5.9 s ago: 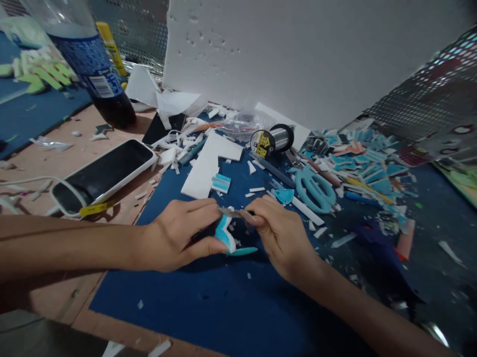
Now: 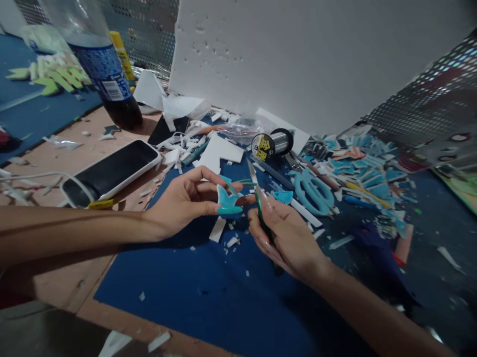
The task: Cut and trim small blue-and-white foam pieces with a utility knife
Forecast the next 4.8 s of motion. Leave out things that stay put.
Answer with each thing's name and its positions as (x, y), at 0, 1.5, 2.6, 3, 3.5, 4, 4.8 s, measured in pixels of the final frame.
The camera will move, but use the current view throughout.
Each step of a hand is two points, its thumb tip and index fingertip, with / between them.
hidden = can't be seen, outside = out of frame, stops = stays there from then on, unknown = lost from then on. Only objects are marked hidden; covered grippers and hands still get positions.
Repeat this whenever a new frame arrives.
green utility knife: (262, 210) (283, 208) (271, 208) stops
blue-and-white foam fish-tail piece: (227, 198) (217, 197) (228, 222) (229, 230) stops
white marker pen: (306, 212) hidden (300, 209) (296, 197) (289, 261) (325, 241) (279, 224)
translucent blue marker cap: hidden hidden (280, 186) (276, 176) (220, 232) (214, 241) (222, 245)
left hand: (231, 208)/(221, 188) (221, 200)/(214, 191) (220, 224)/(245, 199) (216, 212)/(236, 176) (216, 229)/(214, 238) (200, 242)/(209, 248) (209, 232)/(217, 233)
right hand: (256, 193)/(247, 213) (277, 182)/(260, 180) (306, 223)/(304, 203) (314, 228)/(292, 241) (255, 231)/(233, 255) (299, 212)/(283, 234) (251, 211)/(261, 230)

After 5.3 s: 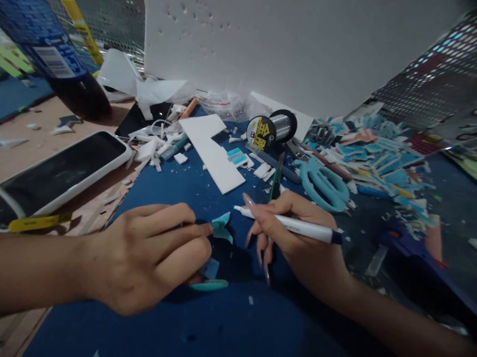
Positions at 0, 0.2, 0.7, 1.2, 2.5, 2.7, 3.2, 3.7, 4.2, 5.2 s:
white marker pen: (291, 224) (290, 225) (292, 235) (293, 240) (298, 244) (294, 244) (289, 242) (281, 242) (279, 242) (307, 227)
translucent blue marker cap: (210, 268) (210, 268) (210, 267) (204, 301) (208, 294) (207, 294) (207, 292) (204, 274) (205, 236) (195, 230)
left hand: (195, 249)/(204, 253) (199, 253)/(204, 252) (194, 253)/(202, 251) (187, 288)/(194, 270) (188, 272)/(200, 263) (192, 273)/(202, 263) (189, 281)/(199, 268) (189, 282)/(200, 266) (190, 233)/(197, 239) (190, 239)/(197, 232)
right hand: (249, 207)/(263, 230) (249, 211)/(264, 234) (250, 216)/(267, 242) (254, 219)/(274, 248) (254, 218)/(285, 261) (253, 224)/(280, 261) (249, 224)/(276, 257) (244, 227)/(268, 253) (239, 233)/(259, 252) (276, 216)/(275, 219)

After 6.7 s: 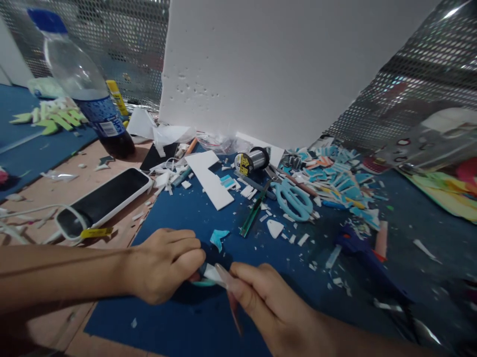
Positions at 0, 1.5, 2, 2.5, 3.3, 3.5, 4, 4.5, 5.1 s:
green utility knife: (253, 211) (253, 211) (253, 211) (253, 211) (296, 205) (297, 214) (289, 217) (282, 229) (285, 223)
white marker pen: (218, 277) (278, 182) (294, 182) hidden hidden hidden (289, 196) stops
white L-shaped foam sheet: (209, 178) (202, 166) (202, 175) (197, 167) (194, 164) (193, 167) (198, 184) stops
blue-and-white striped foam square: (227, 181) (227, 181) (227, 181) (227, 181) (213, 185) (210, 186) hidden hidden hidden
left hand: (198, 261)/(196, 271) (227, 213)/(224, 178) (190, 214)/(221, 207) (215, 211)/(220, 175) (205, 207)/(219, 174) (203, 207)/(215, 185) (250, 199)/(249, 189) (242, 192)/(234, 206) (240, 189)/(235, 192)
right hand: (225, 270)/(236, 311) (273, 189)/(285, 198) (291, 184)/(295, 192) (281, 191)/(294, 190) (282, 188)/(282, 192) (280, 187)/(280, 197) (281, 186)/(283, 202) (262, 192)/(261, 207) (261, 191)/(269, 202)

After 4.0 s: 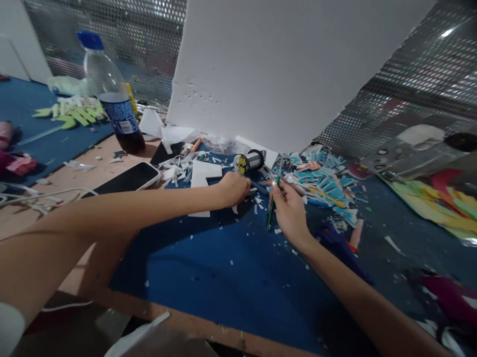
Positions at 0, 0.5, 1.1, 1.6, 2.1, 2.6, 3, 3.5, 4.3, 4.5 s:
green utility knife: (272, 200) (268, 207) (271, 206) (273, 207) (271, 214) (274, 211) (262, 197) (261, 200) (229, 196) (228, 202)
small pale blue foam block: hidden hidden hidden hidden (252, 187) (233, 192) (215, 197) (215, 203) stops
left hand: (246, 195)/(246, 186) (239, 186)/(231, 198) (237, 184)/(233, 187) (250, 194)/(250, 158) (246, 186)/(261, 173) (235, 171)/(241, 165) (217, 202)/(218, 192) (217, 210)/(211, 201) (215, 210)/(216, 200) (214, 211)/(218, 202)
right hand: (271, 182)/(273, 196) (255, 185)/(255, 199) (255, 185)/(261, 195) (256, 183)/(262, 192) (253, 184)/(257, 192) (260, 181)/(259, 195) (242, 197)/(249, 199) (248, 222)/(257, 215) (246, 211)/(236, 221) (244, 215)/(232, 223)

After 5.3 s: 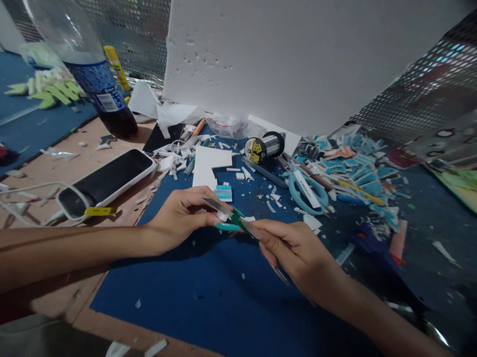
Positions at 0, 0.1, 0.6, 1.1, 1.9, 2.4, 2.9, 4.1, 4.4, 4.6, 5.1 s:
green utility knife: (236, 218) (237, 220) (234, 221) (236, 222) (236, 222) (269, 201) (261, 209) (251, 213) (244, 213) (243, 215) (242, 219)
small pale blue foam block: (222, 215) (221, 213) (224, 218) (224, 217) (225, 218) (220, 206) (226, 216) (219, 206) stops
left hand: (225, 220)/(232, 211) (224, 218)/(231, 209) (226, 223)/(231, 212) (230, 220)/(230, 210) (229, 218)/(228, 212) (226, 214)/(221, 201) (226, 222)/(234, 204) (220, 211)/(224, 201) (220, 213)/(220, 203) (219, 214)/(220, 204) (221, 213)/(225, 204)
right hand: (253, 227)/(247, 252) (255, 228)/(244, 245) (251, 230)/(248, 257) (251, 228)/(240, 248) (252, 228)/(241, 248) (274, 199)/(256, 213) (237, 222)/(237, 223) (262, 217)/(254, 237) (256, 219)/(252, 238) (254, 219)/(252, 239) (250, 223)/(249, 249)

